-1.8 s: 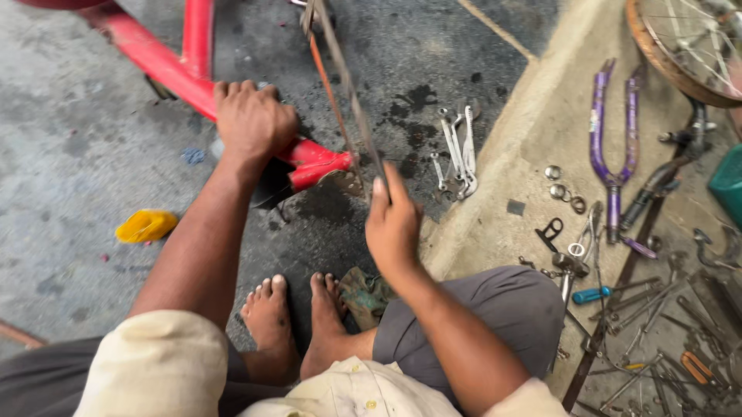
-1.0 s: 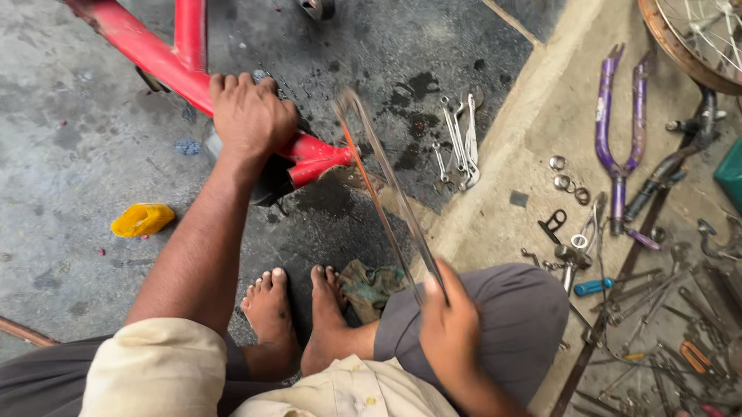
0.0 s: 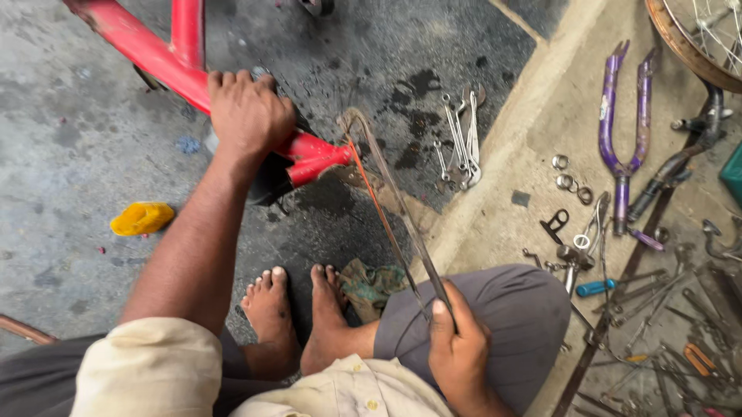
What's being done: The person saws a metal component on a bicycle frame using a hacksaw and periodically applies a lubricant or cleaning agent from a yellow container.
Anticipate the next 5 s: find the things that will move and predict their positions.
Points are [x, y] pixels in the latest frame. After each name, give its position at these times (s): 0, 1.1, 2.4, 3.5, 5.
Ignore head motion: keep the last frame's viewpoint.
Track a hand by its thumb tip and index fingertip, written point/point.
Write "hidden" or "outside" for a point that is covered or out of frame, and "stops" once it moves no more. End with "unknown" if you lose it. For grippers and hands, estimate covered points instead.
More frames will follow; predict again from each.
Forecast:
hacksaw with orange blade: [402, 220] [398, 185] [397, 206] [347, 107] [350, 98]
left hand: [279, 97]/[265, 91] [279, 93]/[268, 90] [278, 94]/[268, 90] [276, 103]/[266, 100] [281, 107]/[268, 107]
right hand: [432, 287]/[436, 265] [425, 239]/[427, 218] [432, 274]/[436, 253] [387, 193]/[391, 174] [384, 172]/[386, 158]

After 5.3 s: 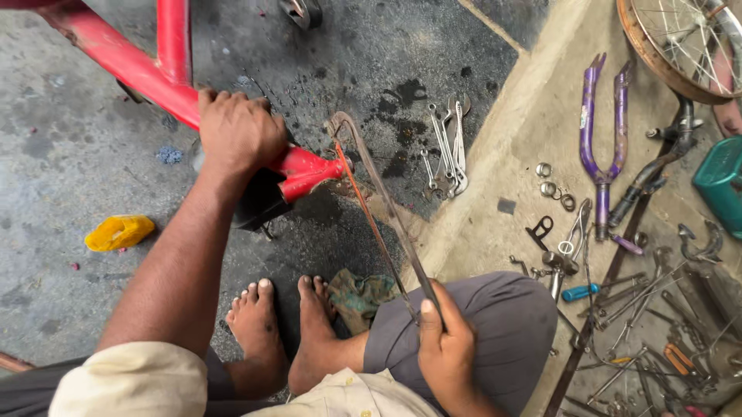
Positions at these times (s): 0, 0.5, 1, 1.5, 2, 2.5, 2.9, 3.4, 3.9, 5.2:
hacksaw with orange blade: [391, 214] [369, 166] [365, 169] [363, 172] [365, 173] [362, 177] [373, 196] [356, 157] [380, 180] [344, 111]
red bicycle frame with black seat: [174, 95] [171, 87] [169, 84] [167, 85] [171, 91] [167, 95] [171, 94] [170, 96] [165, 66] [167, 84]
left hand: [273, 114]/[260, 113] [268, 107]/[260, 106] [263, 117]/[255, 120] [260, 100]/[244, 109] [264, 102]/[248, 113] [273, 108]/[260, 125] [273, 111]/[264, 127] [272, 106]/[262, 121] stops
right hand: [421, 285]/[424, 263] [397, 236]/[398, 215] [393, 246]/[392, 219] [395, 248]/[398, 221] [394, 246]/[396, 219] [399, 260]/[402, 231] [409, 273]/[412, 245] [387, 230]/[392, 203] [416, 280]/[418, 252] [379, 192]/[383, 169]

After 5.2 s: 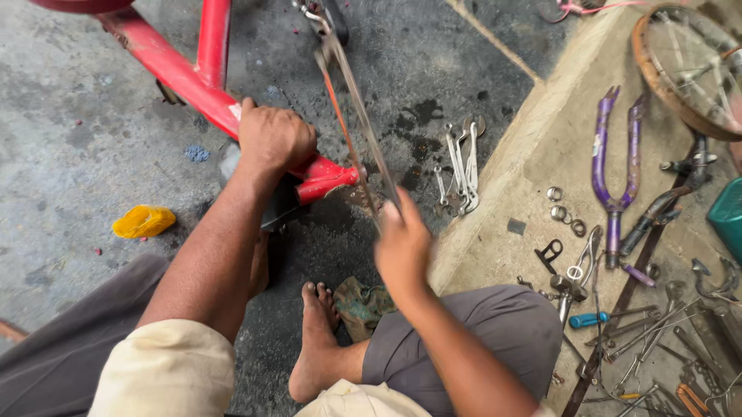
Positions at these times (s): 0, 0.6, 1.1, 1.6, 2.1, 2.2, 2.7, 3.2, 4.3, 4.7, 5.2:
hacksaw with orange blade: [366, 133] [378, 181] [383, 191] [398, 225] [395, 217] [390, 209] [400, 223] [396, 225] [391, 212] [355, 110] [364, 127]
right hand: [393, 209]/[398, 189] [401, 245]/[405, 225] [406, 259]/[409, 239] [421, 302]/[424, 279] [418, 296]/[423, 274] [414, 276]/[418, 255] [420, 287]/[423, 264] [420, 292]/[422, 268] [416, 290]/[419, 269] [381, 205]/[385, 188] [383, 194]/[385, 182]

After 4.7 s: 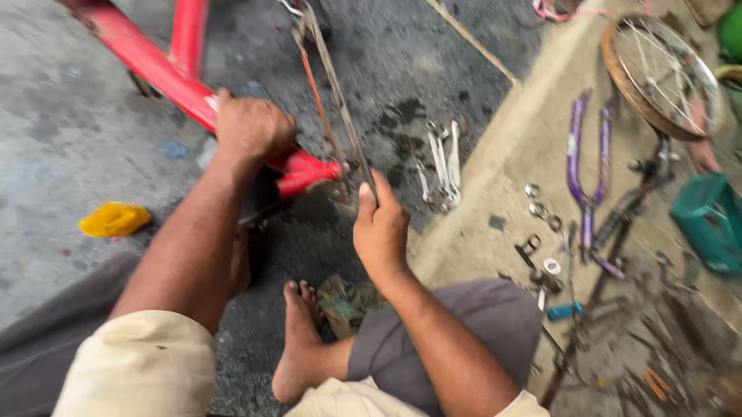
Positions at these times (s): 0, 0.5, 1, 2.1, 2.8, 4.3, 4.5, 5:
hacksaw with orange blade: [342, 110] [351, 127] [362, 155] [377, 214] [345, 130] [370, 170] [384, 227] [374, 204]
red bicycle frame with black seat: [183, 89] [204, 101] [187, 77] [191, 92] [202, 96] [205, 95] [197, 100] [192, 93]
left hand: [285, 129]/[276, 137] [290, 123]/[278, 135] [301, 136]/[291, 140] [287, 123]/[276, 135] [288, 131]/[278, 139] [295, 137]/[282, 142] [295, 130]/[282, 142] [292, 123]/[280, 136]
right hand: [367, 204]/[371, 188] [369, 193]/[371, 181] [388, 252]/[392, 232] [400, 299]/[403, 278] [362, 186]/[364, 171] [389, 257]/[390, 241] [403, 284]/[402, 263] [398, 269]/[396, 252]

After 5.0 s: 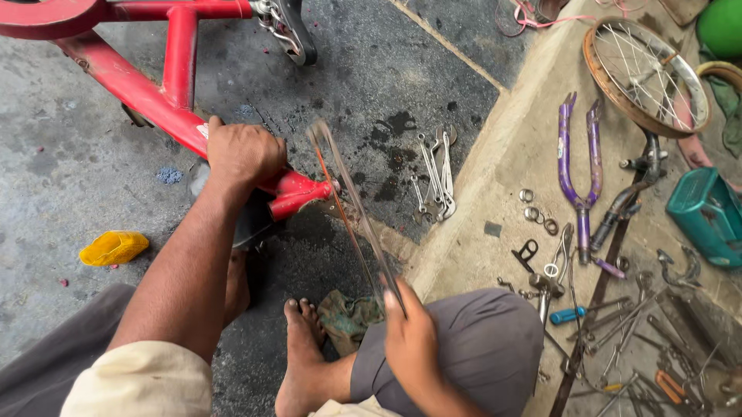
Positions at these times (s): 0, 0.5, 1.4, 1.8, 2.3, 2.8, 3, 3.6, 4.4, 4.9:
hacksaw with orange blade: [361, 220] [345, 146] [331, 158] [339, 162] [343, 150] [348, 150] [346, 150] [346, 149] [344, 146] [337, 151]
small yellow container: [114, 248] [114, 248] [115, 259] [118, 243] [295, 194] [345, 195] [346, 198] [349, 196] [288, 181] [75, 253]
red bicycle frame with black seat: [175, 119] [197, 126] [190, 130] stops
left hand: [276, 143]/[265, 157] [289, 151]/[277, 160] [131, 268]/[89, 238] [130, 253]/[102, 229] [278, 215]/[280, 169] [316, 222]/[317, 181] [320, 224]/[318, 185] [325, 225]/[318, 186] [274, 200]/[262, 151] [76, 262]/[41, 255]
right hand: [387, 284]/[386, 267] [368, 206]/[364, 195] [350, 206]/[348, 188] [353, 205]/[351, 187] [371, 217]/[371, 193] [372, 223]/[375, 196] [371, 222]/[373, 197] stops

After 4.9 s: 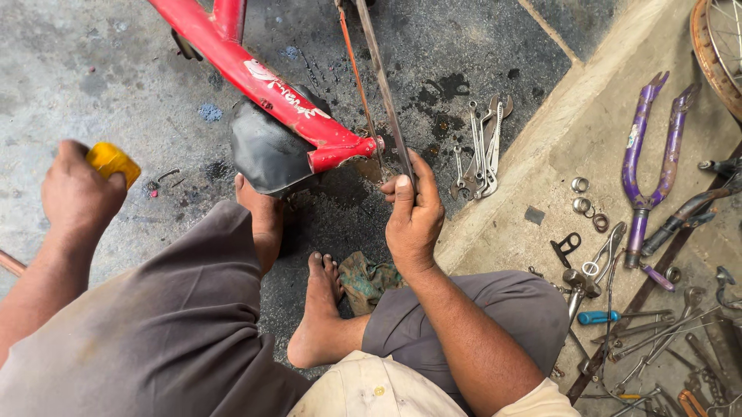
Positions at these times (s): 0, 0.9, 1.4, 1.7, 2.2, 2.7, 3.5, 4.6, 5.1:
hacksaw with orange blade: [383, 93] [380, 87] [393, 136] [394, 140] [393, 104] [393, 156] [515, 152] [412, 141] [409, 151]
red bicycle frame with black seat: [226, 56] [226, 56] [265, 81] [251, 80] [245, 80] [246, 74] [238, 84] hidden hidden
left hand: [114, 174]/[84, 161] [240, 45]/[225, 31] [251, 37]/outside [263, 16]/[237, 4] [244, 20]/outside [246, 24]/outside [250, 31]/outside unknown
right hand: [403, 176]/[407, 151] [396, 170]/[401, 146] [413, 239]/[416, 216] [414, 241]/[421, 213] [410, 186]/[416, 166] [419, 249]/[425, 226] [542, 280]/[549, 250] [442, 233]/[444, 210] [433, 239]/[436, 217]

